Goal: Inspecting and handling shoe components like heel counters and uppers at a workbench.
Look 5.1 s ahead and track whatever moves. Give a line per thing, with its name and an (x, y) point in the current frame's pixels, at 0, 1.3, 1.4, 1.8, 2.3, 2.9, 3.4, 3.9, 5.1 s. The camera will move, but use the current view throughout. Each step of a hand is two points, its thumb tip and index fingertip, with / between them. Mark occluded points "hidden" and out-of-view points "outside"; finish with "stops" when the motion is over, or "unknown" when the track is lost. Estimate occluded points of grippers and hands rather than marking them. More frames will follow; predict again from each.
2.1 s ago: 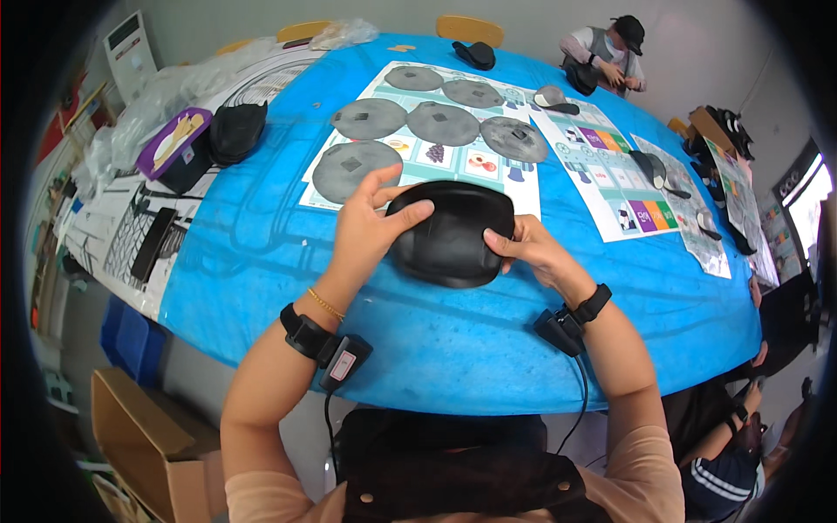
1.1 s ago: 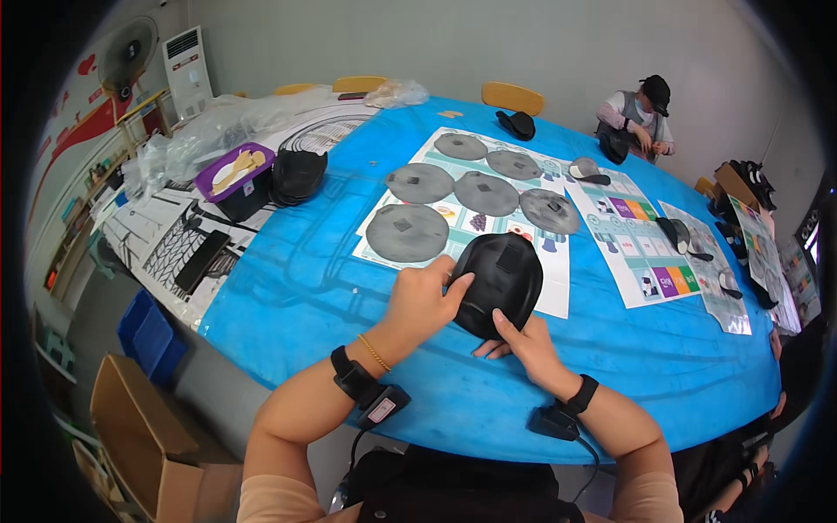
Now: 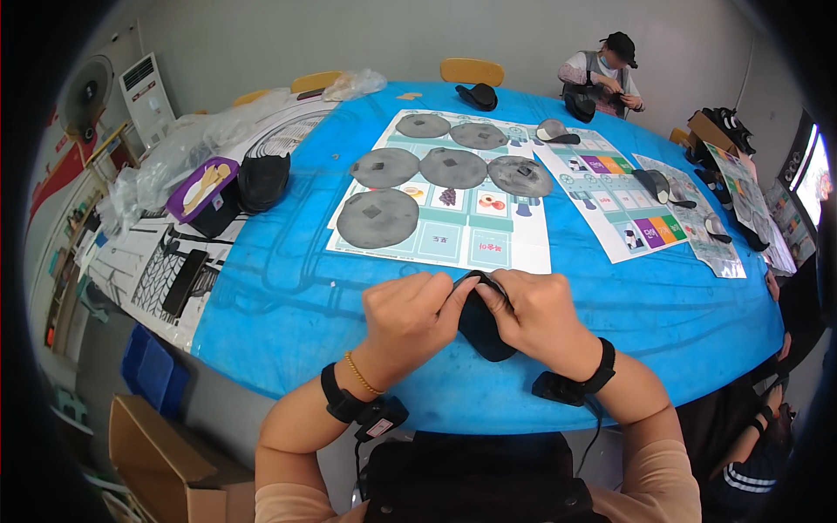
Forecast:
black molded heel piece: (484, 320) (489, 348) (490, 346) (487, 336) (479, 301) (474, 282) (472, 264) (453, 253) (483, 265)
left hand: (466, 285)/(442, 297) (477, 293)/(464, 296) (479, 291)/(465, 294) (472, 286)/(456, 293) (457, 269)/(446, 257) (439, 259)/(432, 241) (458, 268)/(452, 242) (403, 227)/(401, 244) (438, 240)/(427, 230)
right hand: (478, 284)/(494, 293) (496, 289)/(497, 284) (498, 285)/(498, 282) (516, 274)/(516, 273) (509, 272)/(523, 276) (497, 261)/(497, 289) (502, 250)/(487, 258) (492, 251)/(469, 272) (507, 262)/(486, 255)

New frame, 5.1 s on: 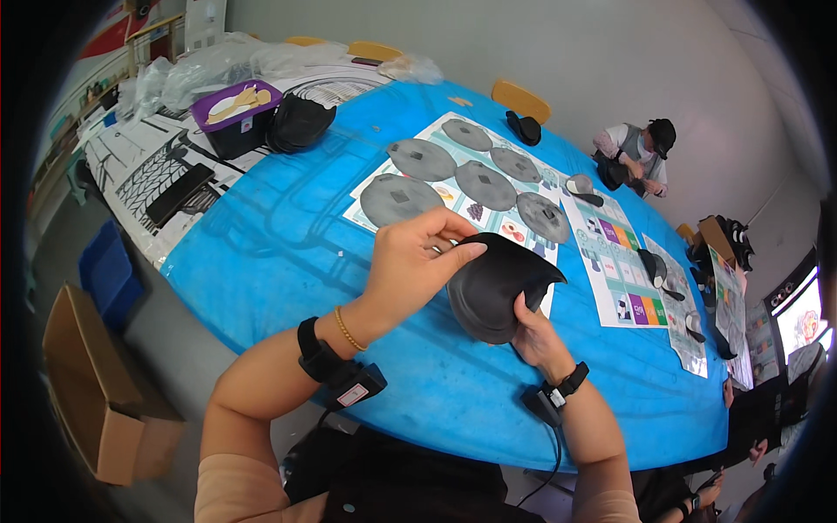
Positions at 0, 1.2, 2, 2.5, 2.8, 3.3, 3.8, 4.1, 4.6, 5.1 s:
black molded heel piece: (500, 286) (458, 271) (498, 272) (496, 272) (505, 262) (517, 272) (530, 278) (533, 272) (533, 254) (525, 263)
left hand: (476, 248)/(469, 235) (432, 216)/(413, 204) (441, 214)/(453, 224) (463, 230)/(449, 248) (463, 228)/(460, 245) (456, 249)/(479, 231) (472, 273)/(502, 263) (477, 261)/(499, 234) (485, 268)/(474, 270) (481, 275)/(486, 254)
right hand: (518, 292)/(496, 278) (502, 286)/(456, 284) (523, 287)/(490, 289) (520, 284)/(490, 286) (528, 280)/(498, 283) (566, 262)/(512, 266) (570, 285)/(537, 266) (569, 288)/(549, 260) (561, 288)/(553, 251) (541, 299)/(535, 286)

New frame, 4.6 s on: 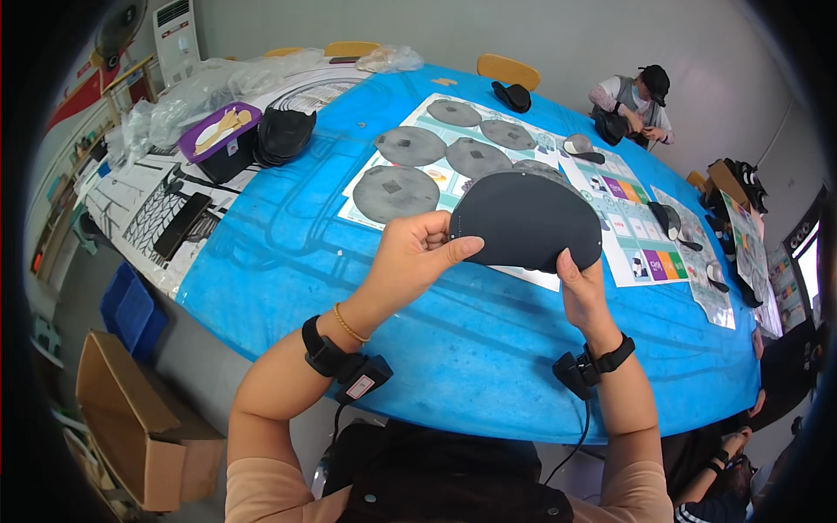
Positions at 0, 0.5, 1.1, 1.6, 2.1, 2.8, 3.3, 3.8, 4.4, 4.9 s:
black molded heel piece: (526, 222) (537, 229) (545, 251) (532, 235) (514, 242) (515, 238) (516, 234) (502, 248) (295, 92) (294, 126)
left hand: (476, 243)/(467, 247) (472, 252)/(479, 229) (470, 274)/(481, 246) (477, 257)/(475, 235) (484, 259)/(482, 233) (489, 257)/(485, 235) (458, 269)/(491, 258) (463, 227)/(467, 214) (281, 113)/(276, 111) (275, 142)/(266, 143)
right hand: (559, 253)/(550, 216) (537, 268)/(533, 254) (531, 300)/(529, 278) (526, 266)/(528, 251) (540, 260)/(529, 256) (544, 240)/(559, 223) (552, 238)/(519, 237) (532, 246)/(520, 233) (489, 270)/(477, 280) (479, 277)/(469, 284)

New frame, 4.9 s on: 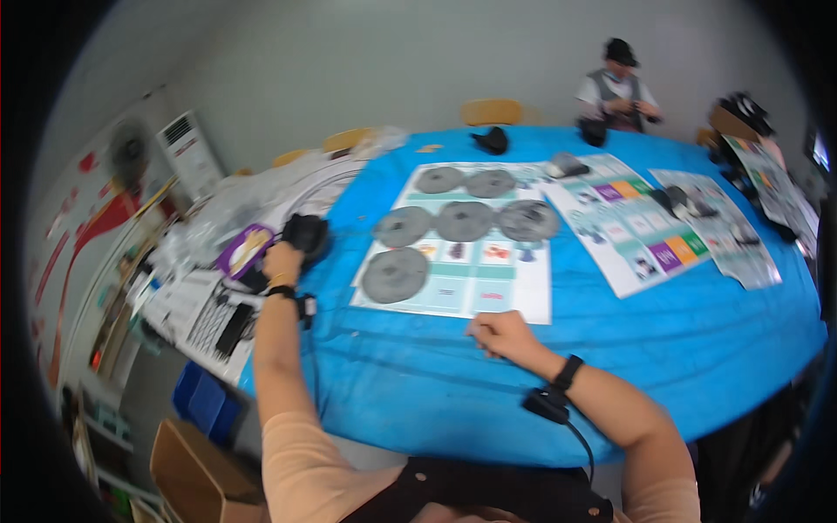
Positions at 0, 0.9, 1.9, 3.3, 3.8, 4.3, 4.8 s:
gray heel counter with white patch: (668, 199) (668, 193) (670, 197) (522, 378) stops
oval fabric piece, gray and black sides: (528, 221) (528, 221) (528, 221) (531, 218) (550, 204) (584, 197) (574, 224)
left hand: (294, 251)/(288, 253) (325, 285)/(325, 292) (288, 285)/(292, 288) (526, 252)/(525, 241) (535, 204)/(535, 199) (537, 211)/(530, 187) (550, 200)/(527, 174)
right hand: (477, 330)/(471, 337) (661, 192)/(657, 195) (676, 203)/(680, 207) (559, 358)/(552, 335) (573, 323)/(569, 301) (603, 232)/(590, 240) (607, 232)/(599, 255)

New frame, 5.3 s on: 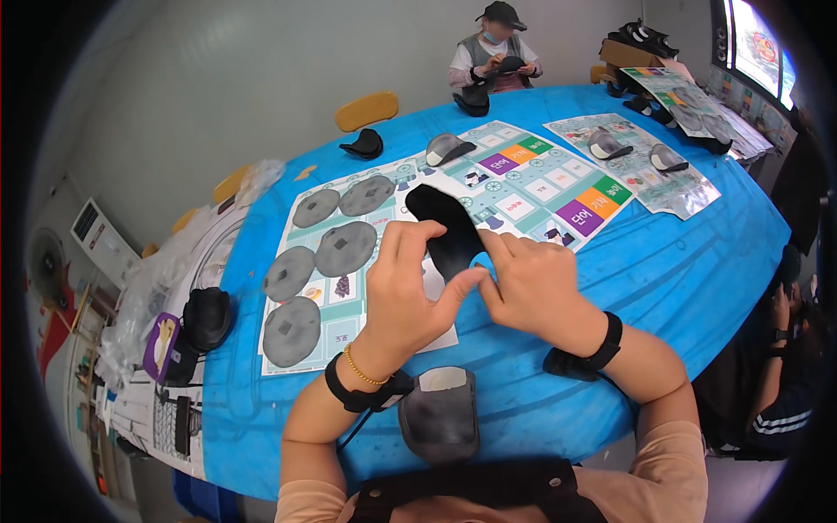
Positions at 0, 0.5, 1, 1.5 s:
oval fabric piece, gray and black sides: (447, 231) (432, 248) (390, 303) (372, 285)
left hand: (477, 266)/(445, 232) (422, 257)/(396, 250) (419, 299)/(396, 232) (429, 293)/(406, 241)
right hand: (478, 272)/(489, 240) (469, 287)/(489, 240) (451, 300)/(458, 262) (453, 303)/(459, 258)

